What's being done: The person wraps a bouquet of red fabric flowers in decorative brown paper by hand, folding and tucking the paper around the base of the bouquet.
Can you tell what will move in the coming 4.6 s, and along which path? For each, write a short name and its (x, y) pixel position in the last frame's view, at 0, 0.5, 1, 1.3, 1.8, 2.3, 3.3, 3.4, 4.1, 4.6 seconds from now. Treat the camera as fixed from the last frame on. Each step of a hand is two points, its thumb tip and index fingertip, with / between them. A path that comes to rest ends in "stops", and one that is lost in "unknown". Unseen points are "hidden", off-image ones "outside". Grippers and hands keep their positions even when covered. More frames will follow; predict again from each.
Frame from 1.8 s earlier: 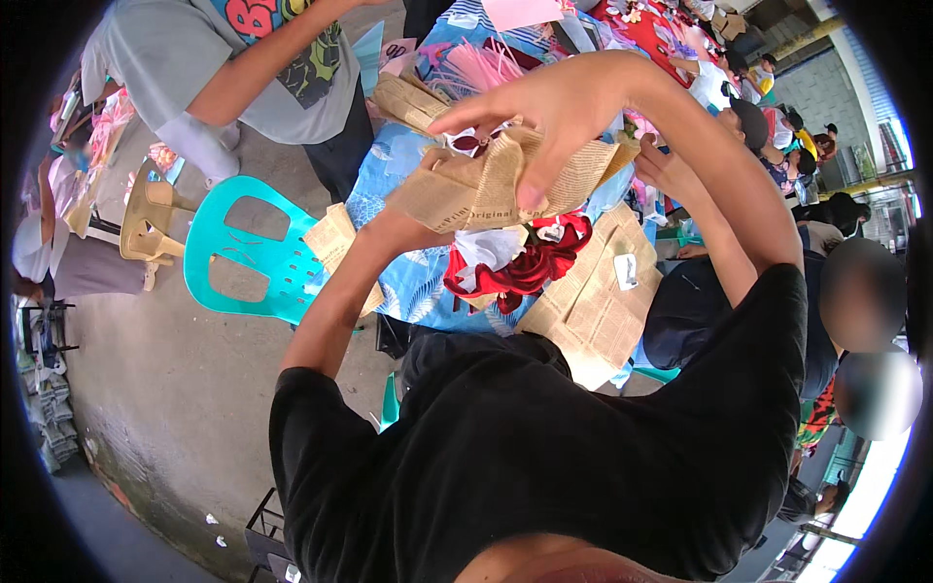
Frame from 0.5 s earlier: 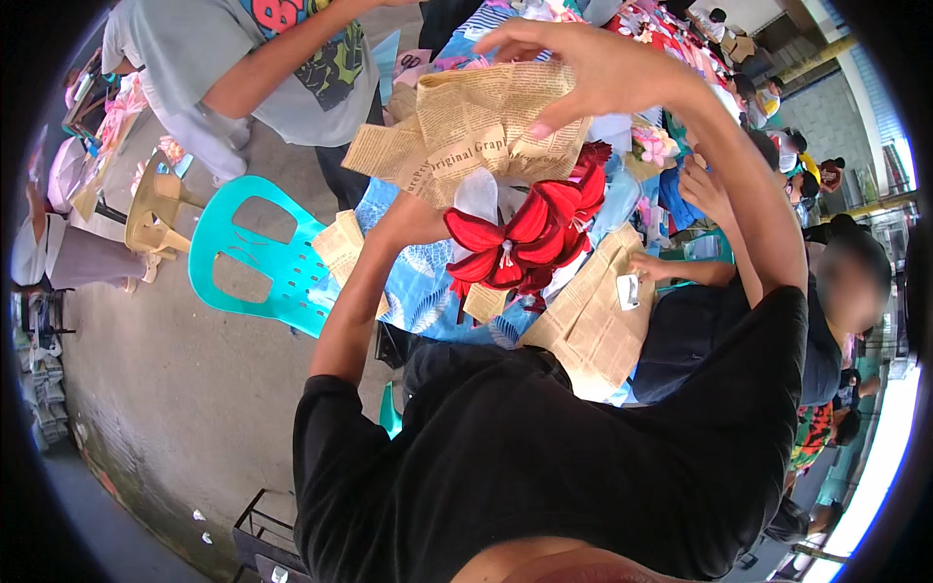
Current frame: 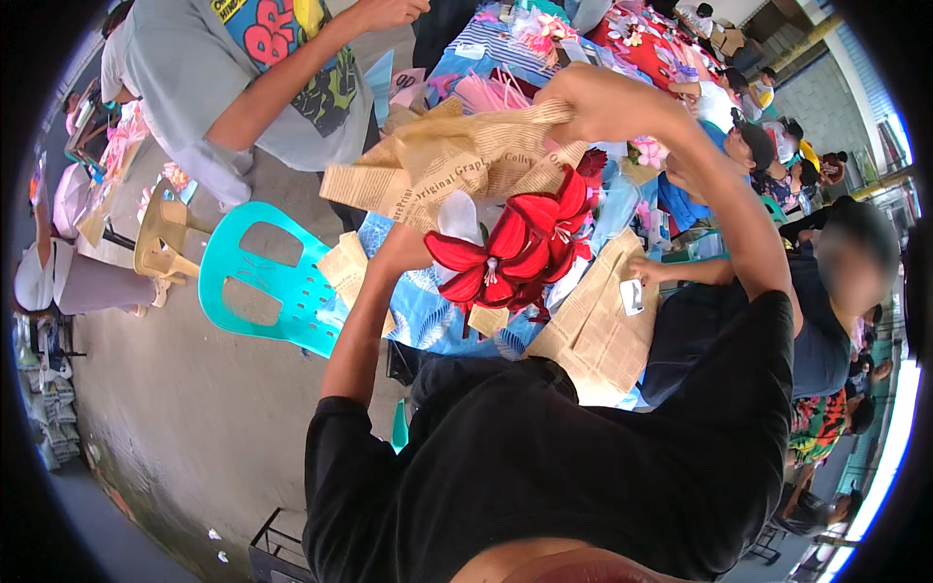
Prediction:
red fabric flower bouquet with brown paper wrap: (503, 226) (506, 241) (559, 212) (583, 214) (592, 228) (585, 235) (573, 246) (571, 247) (566, 225) (507, 140)
right hand: (552, 140)/(538, 113) (594, 159)/(568, 125) (614, 196)/(609, 171) (625, 210)/(628, 176) (644, 204)/(652, 177) (708, 179)/(701, 155) (647, 208)/(620, 81) (636, 217)/(590, 95) (555, 153)/(554, 144) (737, 97)/(722, 83)

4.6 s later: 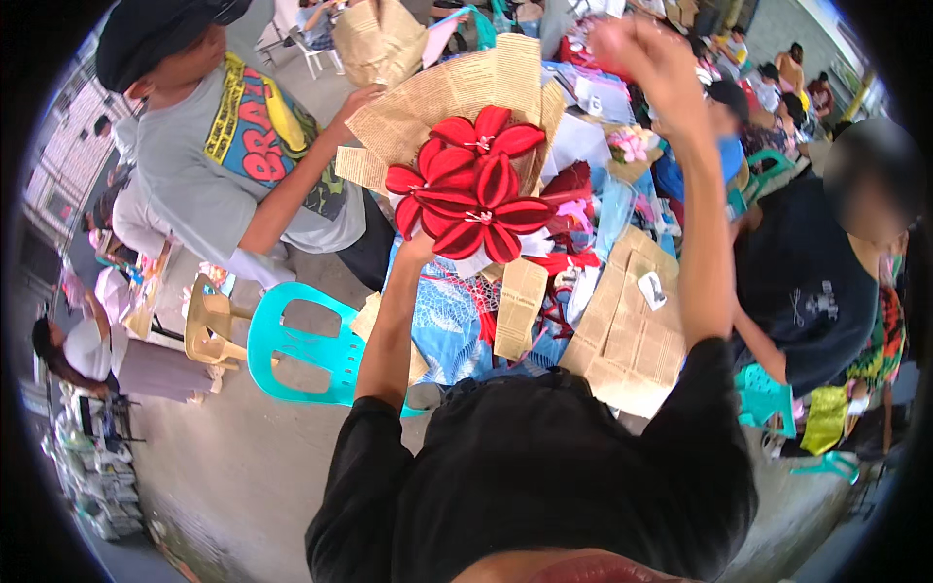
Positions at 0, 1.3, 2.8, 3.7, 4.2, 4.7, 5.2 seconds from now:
red fabric flower bouquet with brown paper wrap: (469, 178) (498, 212) (499, 238) (498, 258) (497, 261) (486, 256) (496, 243)
left hand: (460, 219)/(463, 191) (436, 250)/(445, 236) (499, 302)/(476, 247) (482, 314)/(469, 278) (457, 317)/(459, 300) (459, 305)/(459, 282) (474, 302)/(466, 267)
right hand: (599, 56)/(591, 52) (527, 257)/(530, 232) (531, 284)/(528, 266) (534, 306)/(532, 284) (528, 305)/(529, 288) (564, 265)/(551, 236) (537, 218)/(529, 220)

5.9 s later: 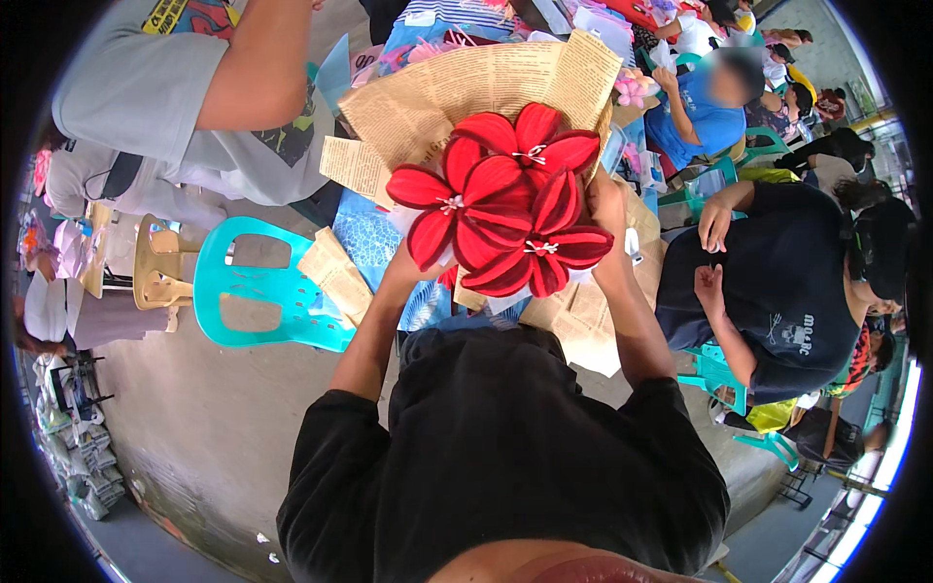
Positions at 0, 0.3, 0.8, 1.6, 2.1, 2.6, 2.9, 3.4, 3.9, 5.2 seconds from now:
red fabric flower bouquet with brown paper wrap: (499, 192) (517, 194) (508, 215) (471, 200) (462, 204) (458, 211) (470, 209) (461, 210) (440, 212) (479, 226)
left hand: (462, 256)/(452, 208) (487, 256)/(487, 196) (484, 250)/(483, 179) (451, 217)/(458, 169) (443, 220)/(443, 176) (429, 218)/(434, 167) (438, 222)/(452, 190) (428, 222)/(446, 187) (410, 215)/(425, 168) (453, 273)/(454, 217)
right hand: (564, 171)/(567, 169) (654, 104)/(638, 66) (432, 166)/(372, 160) (451, 171)/(449, 170) (459, 168)/(447, 173) (456, 181)/(449, 178) (452, 154)/(447, 151) (442, 153)/(436, 149) (447, 156)/(425, 150) (422, 142)/(417, 135)

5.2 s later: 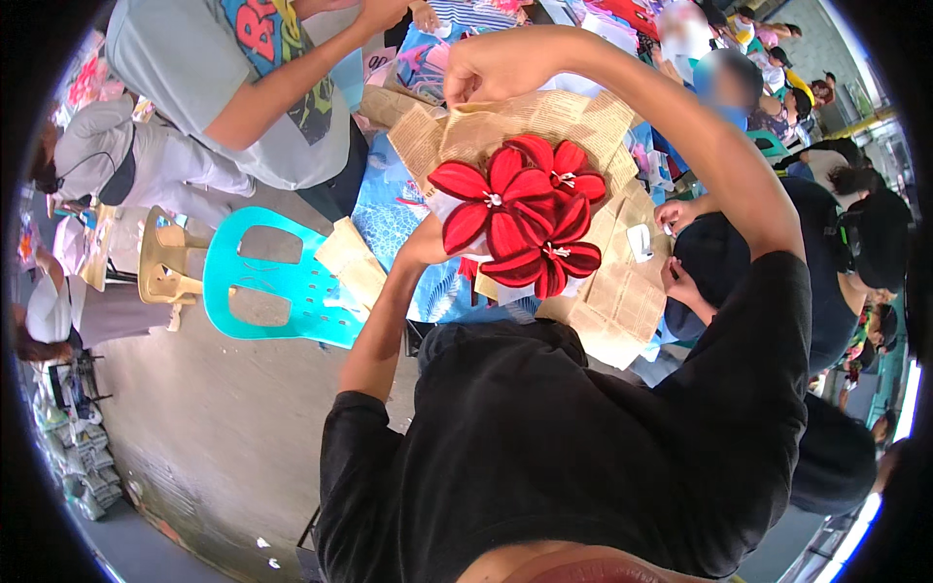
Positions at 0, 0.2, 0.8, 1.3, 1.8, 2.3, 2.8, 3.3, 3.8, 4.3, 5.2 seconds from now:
red fabric flower bouquet with brown paper wrap: (518, 201) (494, 183) (537, 168) (552, 188) (557, 188) (542, 182) (373, 243) (268, 368) (388, 245) (411, 227) (484, 185)
folded brown newsprint paper sheet: (494, 286) (494, 286) (494, 286) (494, 286) (494, 286) (494, 286) (494, 286) (512, 234) (487, 221) (521, 225) (589, 141)
left hand: (488, 249)/(488, 196) (465, 224)/(467, 190) (515, 218)/(515, 197) (530, 243)/(525, 205) (537, 235)/(535, 205) (544, 230)/(534, 198) (401, 283)/(396, 272) (308, 387)/(309, 372) (399, 293)/(409, 257) (415, 281)/(429, 237) (498, 236)/(483, 214)
right hand: (470, 115)/(462, 111) (489, 27)/(481, 26) (572, 233)/(571, 206) (579, 253)/(580, 228) (571, 251)/(574, 227) (565, 239)/(566, 219) (531, 270)/(534, 256) (510, 263)/(511, 264) (485, 267)/(479, 259) (513, 241)/(517, 215) (551, 227)/(551, 202)

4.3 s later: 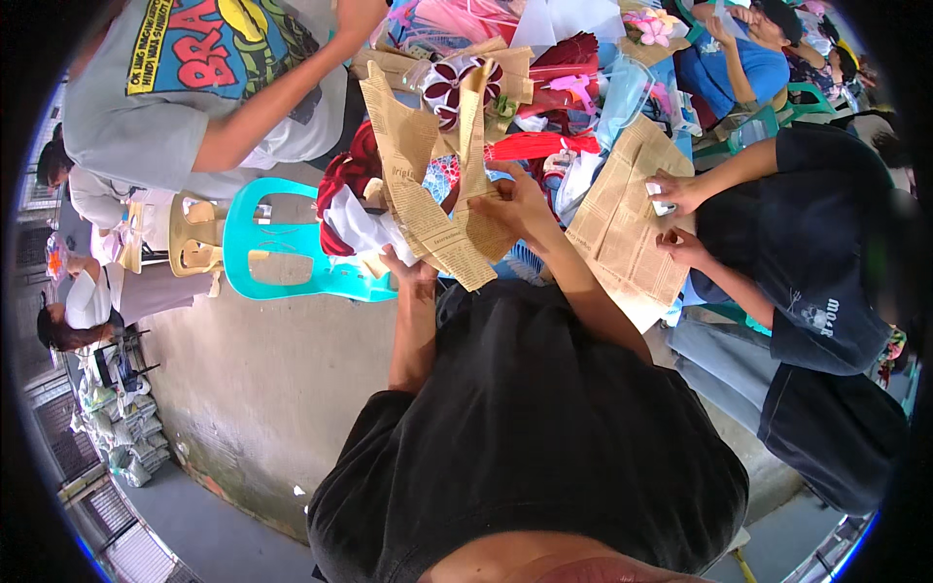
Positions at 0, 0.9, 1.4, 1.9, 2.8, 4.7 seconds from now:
red fabric flower bouquet with brown paper wrap: (376, 192) (441, 143) (462, 136) (480, 143) (483, 160) (466, 186)
folded brown newsprint paper sheet: (478, 182) (521, 80) (524, 73) (509, 68) (519, 75) (497, 113)
left hand: (379, 246)/(400, 200) (465, 194)/(450, 172) (477, 199)/(458, 171) (484, 206)/(469, 177) (428, 220)/(411, 188) (421, 257)/(410, 204)
right hand: (477, 199)/(488, 170) (514, 182)/(512, 155) (498, 202)/(493, 161) (504, 207)/(504, 169) (498, 236)/(503, 187) (553, 82)/(537, 93)

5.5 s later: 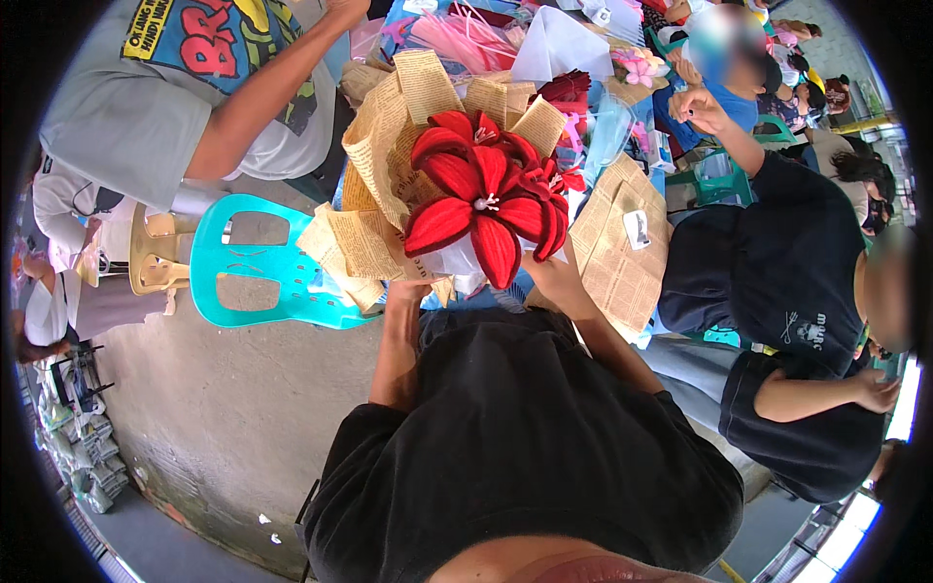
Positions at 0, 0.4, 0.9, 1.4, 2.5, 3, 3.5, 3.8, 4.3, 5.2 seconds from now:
red fabric flower bouquet with brown paper wrap: (475, 189) (474, 191) (448, 197) (440, 174) (442, 130) (469, 150) (489, 147) (465, 175) (444, 180) (435, 178)
folded brown newsprint paper sheet: (538, 128) (537, 133) (518, 138) (519, 111) (576, 156) (588, 184) (588, 193) (588, 199) (571, 206) (563, 208)
left hand: (441, 280)/(422, 217) (435, 282)/(427, 230) (416, 276)/(410, 212) (405, 258)/(420, 192) (384, 215)/(417, 172) (426, 234)/(440, 188) (447, 233)/(445, 186) (451, 285)/(426, 216) (454, 284)/(432, 221) (442, 272)/(424, 222)
right hand: (509, 253)/(514, 229) (505, 254)/(512, 227) (536, 235)/(525, 200) (552, 109)/(544, 123) (490, 209)/(495, 174) (508, 229)/(518, 185) (519, 235)/(528, 188) (503, 259)/(504, 201) (484, 258)/(486, 211) (477, 251)/(474, 224)

